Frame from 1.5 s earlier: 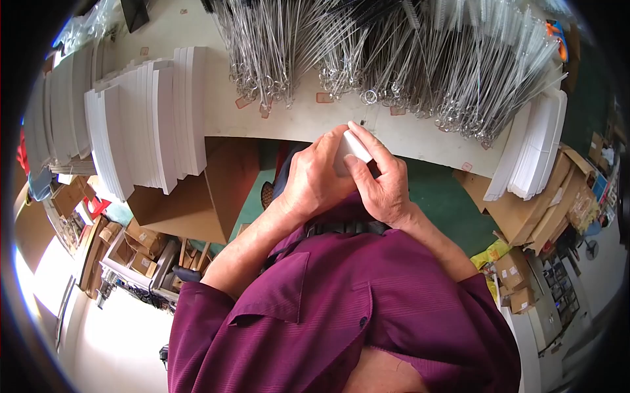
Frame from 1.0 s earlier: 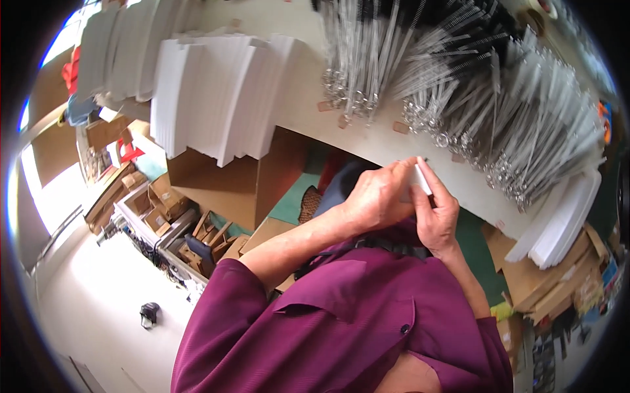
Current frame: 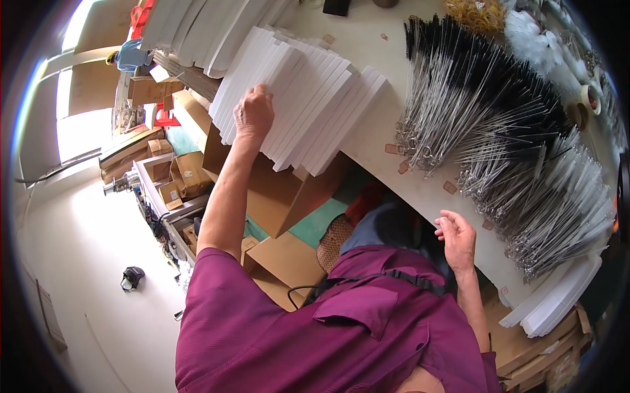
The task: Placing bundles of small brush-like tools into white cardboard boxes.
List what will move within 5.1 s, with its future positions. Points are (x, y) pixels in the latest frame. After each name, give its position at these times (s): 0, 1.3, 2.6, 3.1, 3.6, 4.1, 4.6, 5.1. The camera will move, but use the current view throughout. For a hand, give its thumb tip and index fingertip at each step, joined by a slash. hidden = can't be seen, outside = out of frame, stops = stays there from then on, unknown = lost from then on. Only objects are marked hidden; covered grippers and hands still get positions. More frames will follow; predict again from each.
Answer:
long white cardboard box: hidden (546, 289) (496, 226) (469, 226) (446, 214) (431, 206) (430, 209) (438, 211)
left hand: (270, 96)/(263, 88) (388, 170)/(373, 173) (475, 266)/(515, 253) (457, 243)/(499, 227) (452, 232)/(480, 207) (451, 228)/(474, 207) (442, 233)/(469, 216) (446, 233)/(470, 213)
right hand: (443, 219)/(440, 213) (511, 303)/(524, 309) (502, 268)/(502, 270) (501, 262)/(497, 261) (503, 250)/(516, 243) (473, 244)/(489, 233) (477, 251)/(472, 241) (483, 254)/(499, 241)

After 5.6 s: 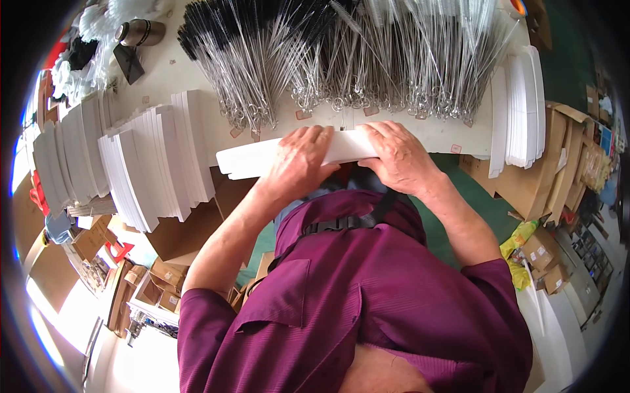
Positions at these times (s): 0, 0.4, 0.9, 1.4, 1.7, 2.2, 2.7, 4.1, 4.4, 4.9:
long white cardboard box: (305, 151) (320, 156) (344, 157) (371, 157) (371, 154) (366, 162) (349, 169) (321, 143) (327, 147) (332, 149)
left hand: (333, 167)/(330, 129) (337, 172)/(331, 138) (335, 175)/(326, 146) (337, 173)/(324, 158) (338, 174)/(328, 161) (339, 177)/(324, 180) (310, 183)/(291, 191) (334, 157)/(314, 140) (340, 165)/(319, 138) (352, 159)/(331, 122)
right hand: (365, 162)/(361, 128) (354, 166)/(353, 135) (359, 172)/(356, 140) (353, 174)/(353, 150) (351, 169)/(358, 154) (341, 153)/(363, 158) (379, 131)/(406, 139) (357, 135)/(359, 119) (351, 138)/(353, 127) (347, 145)/(348, 147)

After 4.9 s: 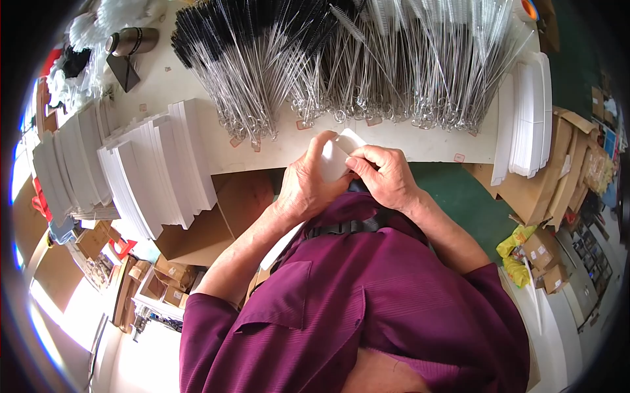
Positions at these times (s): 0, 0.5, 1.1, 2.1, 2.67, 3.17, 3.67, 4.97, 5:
long white cardboard box: (333, 164) (330, 165) (325, 167) (338, 174) (337, 174) (340, 174) (340, 177) (334, 176) (334, 176)
left hand: (353, 174)/(332, 135) (345, 175)/(335, 148) (344, 170)/(322, 138) (352, 178)/(331, 164) (351, 178)/(331, 158) (351, 180)/(332, 159) (352, 182)/(332, 164) (344, 180)/(329, 158) (344, 180)/(328, 158)
right hand: (349, 161)/(350, 161) (343, 164)/(344, 154) (337, 166)/(338, 150) (342, 160)/(347, 160) (346, 157)/(349, 162) (342, 155)/(343, 156) (340, 157)/(344, 160) (333, 183)/(334, 152) (333, 182)/(334, 151)

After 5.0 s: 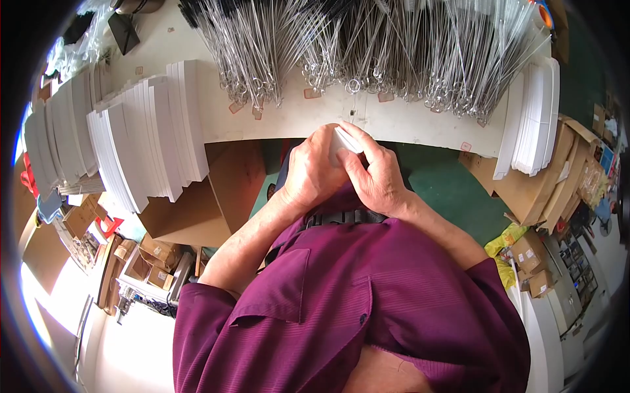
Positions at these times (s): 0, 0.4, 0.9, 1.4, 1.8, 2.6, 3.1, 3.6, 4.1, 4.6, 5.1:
long white cardboard box: (343, 148) (339, 145) (342, 144) (341, 143) (335, 145) (292, 151) (204, 144) (197, 113) (215, 105) stops
bundle of white-bristled brushes: hidden hidden hidden hidden hidden hidden hidden (480, 65) (471, 72) (433, 68) (448, 68)
left hand: (351, 154)/(337, 129) (352, 152)/(334, 126) (357, 155)/(338, 134) (359, 153)/(340, 130) (346, 152)/(333, 134) (320, 153)/(298, 144) (207, 108)/(190, 121) (187, 84)/(160, 85) (357, 109)/(352, 102) (417, 124)/(413, 128) (415, 134)/(411, 133)
right hand: (342, 154)/(346, 121) (342, 149)/(343, 120) (363, 142)/(351, 122) (352, 148)/(350, 121) (344, 152)/(342, 125) (415, 109)/(419, 101) (457, 95)/(469, 86) (457, 101)/(464, 90) (451, 117)/(458, 105) (420, 123)/(421, 121) (460, 64)/(475, 50)

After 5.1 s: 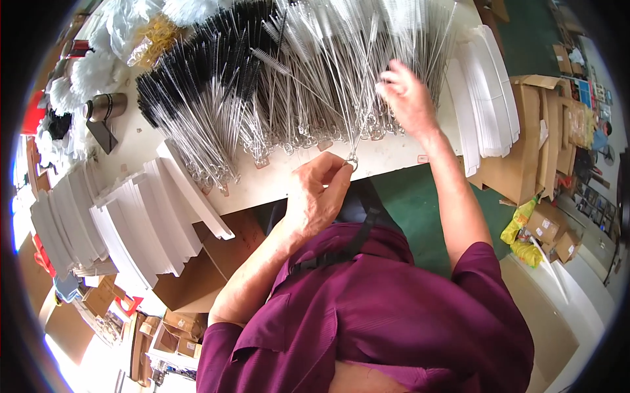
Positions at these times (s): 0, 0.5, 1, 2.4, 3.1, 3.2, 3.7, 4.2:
bundle of white-bristled brushes: (358, 98) (342, 109) (382, 99) (332, 81) (336, 75) (337, 80) (267, 140) (273, 153)
bundle of black-bristled brushes: hidden hidden hidden (285, 103) (225, 176) (204, 207) (245, 179) (269, 169)
left hand: (347, 173)/(345, 173) (332, 190)/(332, 189) (311, 177)/(315, 183) (288, 178)/(284, 169) (198, 239)/(207, 236) (156, 239)/(181, 242) (178, 155)/(194, 165) (204, 142)/(217, 149)
right hand: (379, 84)/(393, 61) (353, 100)/(328, 104) (381, 72)/(356, 87) (328, 77)/(315, 90) (330, 69)/(317, 83) (329, 74)/(320, 90) (275, 153)/(279, 180) (290, 172)/(292, 192)

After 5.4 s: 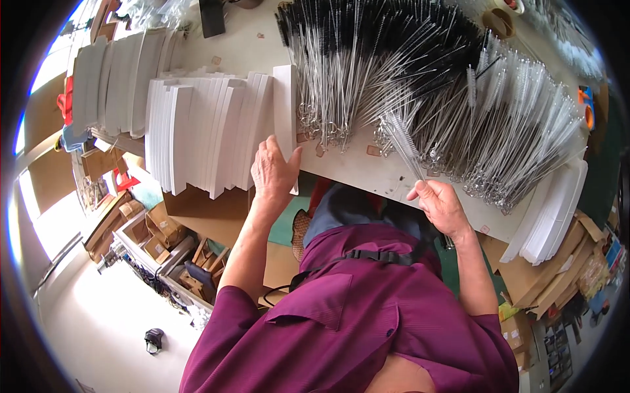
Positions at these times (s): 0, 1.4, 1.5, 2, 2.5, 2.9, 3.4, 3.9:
long white cardboard box: (285, 123) (277, 95) (284, 94) (306, 95) (300, 90) (294, 95) (295, 101) (305, 112)
bundle of white-bristled brushes: (417, 172) (389, 185) (387, 185) (390, 182) (390, 188) (387, 184) (382, 186) (390, 185)
bundle of black-bristled brushes: (420, 177) (387, 188) (385, 188) (389, 185) (388, 189) (385, 186) (381, 189) (389, 187)
left hand: (298, 149)/(273, 136) (266, 73)/(299, 78) (264, 72)/(303, 81) (300, 75)/(320, 85) (314, 79)/(321, 73) (296, 83)/(309, 71) (299, 91)/(322, 79) (324, 100)/(341, 96)
right hand: (418, 183)/(411, 199) (399, 210)/(399, 224) (397, 211)/(398, 224) (401, 206)/(400, 220) (402, 211)/(403, 224) (402, 209)/(398, 225) (398, 211)/(396, 237) (402, 204)/(406, 218)

